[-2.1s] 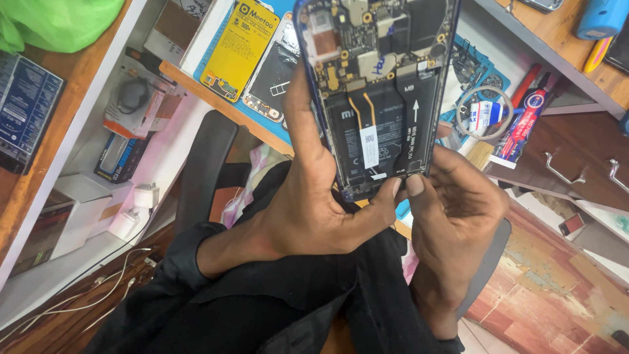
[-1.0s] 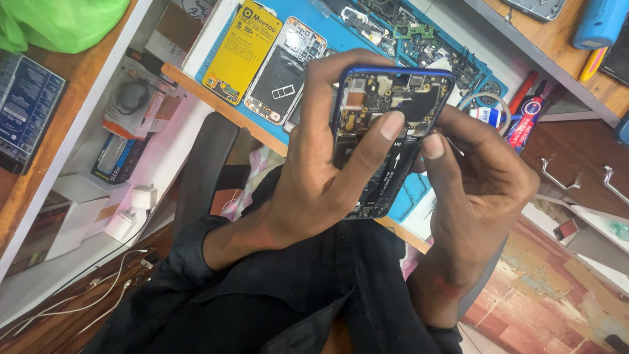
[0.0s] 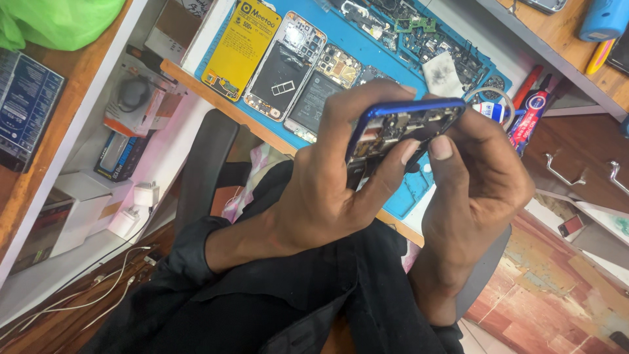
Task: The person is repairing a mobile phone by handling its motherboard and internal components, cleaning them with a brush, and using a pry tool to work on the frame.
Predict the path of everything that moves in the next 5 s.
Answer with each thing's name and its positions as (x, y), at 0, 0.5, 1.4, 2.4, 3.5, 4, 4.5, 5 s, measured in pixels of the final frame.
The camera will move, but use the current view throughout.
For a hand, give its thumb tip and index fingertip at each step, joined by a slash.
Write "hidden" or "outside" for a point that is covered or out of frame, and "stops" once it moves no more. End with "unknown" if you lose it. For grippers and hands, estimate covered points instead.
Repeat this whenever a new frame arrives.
blue smartphone with open back: (395, 138) (403, 150) (393, 150) (398, 161) (394, 159) (394, 158) (392, 160) (375, 165)
left hand: (410, 152)/(388, 97) (416, 161)/(399, 112) (408, 151)/(391, 94) (394, 148)/(394, 85) (394, 146)/(399, 95) (393, 146)/(397, 100) (391, 148)/(395, 100) (378, 145)/(386, 94)
right hand: (440, 138)/(452, 117) (442, 146)/(446, 128) (436, 140)/(433, 121) (437, 143)/(435, 121) (427, 149)/(438, 120) (426, 148)/(436, 121) (422, 150)/(429, 114) (410, 144)/(416, 112)

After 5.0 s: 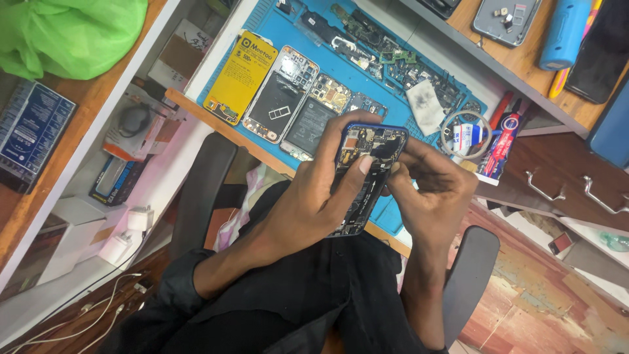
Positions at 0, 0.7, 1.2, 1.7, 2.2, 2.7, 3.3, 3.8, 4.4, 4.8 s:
blue smartphone with open back: (366, 179) (358, 181) (365, 176) (352, 137) (365, 168) (364, 178) (366, 167) (366, 174) (362, 167) (378, 153)
left hand: (367, 160)/(372, 118) (364, 161)/(372, 118) (371, 157)/(377, 113) (344, 112)/(351, 70) (377, 152)/(376, 125) (383, 163)/(376, 144) (396, 143)/(395, 118) (398, 159)/(400, 133) (394, 146)/(396, 115) (378, 136)/(379, 103)
right hand: (395, 161)/(398, 133) (399, 164)/(402, 137) (401, 162)/(406, 135) (341, 179)/(393, 114) (397, 167)/(359, 152) (385, 179)/(357, 165) (398, 164)/(367, 146) (398, 176)/(378, 169) (400, 167)/(362, 150) (394, 167)/(387, 137)

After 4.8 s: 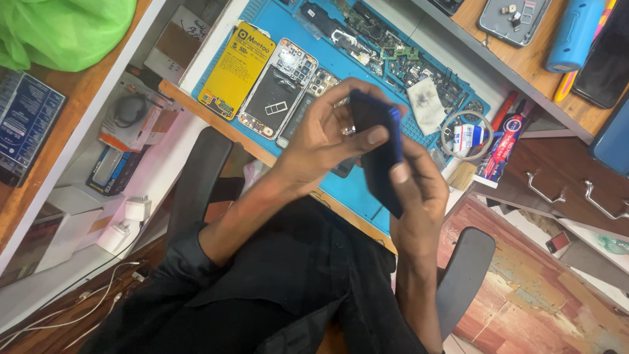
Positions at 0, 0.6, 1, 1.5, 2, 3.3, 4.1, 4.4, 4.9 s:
blue smartphone with open back: (378, 152) (371, 177) (370, 176) (357, 171) (356, 165) (353, 171) (350, 171) (348, 174) (337, 158)
left hand: (378, 136)/(381, 100) (338, 219)/(396, 112) (348, 213)/(368, 151) (349, 199)/(364, 176) (381, 152)/(373, 149) (386, 169)/(371, 159) (382, 168)/(359, 160) (379, 171)/(364, 165) (368, 138)/(358, 135)
right hand: (395, 167)/(389, 134) (348, 210)/(374, 181) (348, 212)/(384, 176) (360, 209)/(375, 185) (397, 176)/(392, 171) (380, 187)/(383, 184) (377, 187)/(378, 183) (375, 190)/(377, 188) (360, 190)/(363, 161)

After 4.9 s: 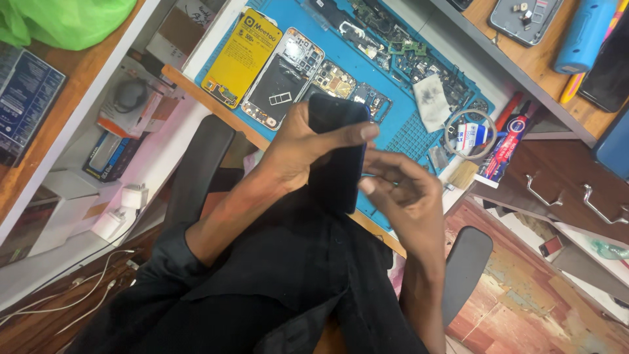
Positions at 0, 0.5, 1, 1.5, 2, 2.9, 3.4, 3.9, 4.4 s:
blue smartphone with open back: (337, 154) (345, 149) (342, 150) (345, 149) (337, 166) (336, 177) (344, 183) (346, 181) (335, 159)
left hand: (370, 134)/(360, 130) (368, 133)/(367, 119) (363, 130)/(361, 122) (362, 134)/(356, 110) (327, 164)/(346, 130) (310, 158)/(343, 144) (326, 173)/(357, 139) (332, 177)/(359, 134) (337, 123)/(364, 92)
right hand: (360, 187)/(363, 157) (354, 175)/(374, 137) (354, 175)/(367, 139) (349, 172)/(369, 141) (355, 182)/(358, 170) (357, 155)/(389, 143) (362, 155)/(396, 145) (361, 156)/(387, 144) (359, 145)/(384, 117)

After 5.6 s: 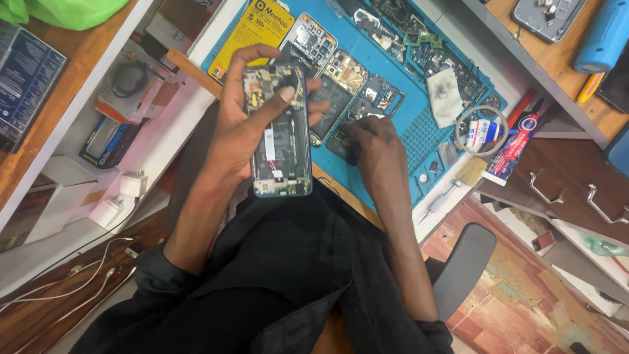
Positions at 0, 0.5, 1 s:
blue smartphone with open back: (278, 131) (284, 142) (284, 143)
left hand: (291, 91)/(277, 55) (303, 99)/(295, 73) (303, 101)/(296, 76)
right hand: (355, 141)/(343, 127) (356, 137)/(338, 127) (347, 132)/(327, 121)

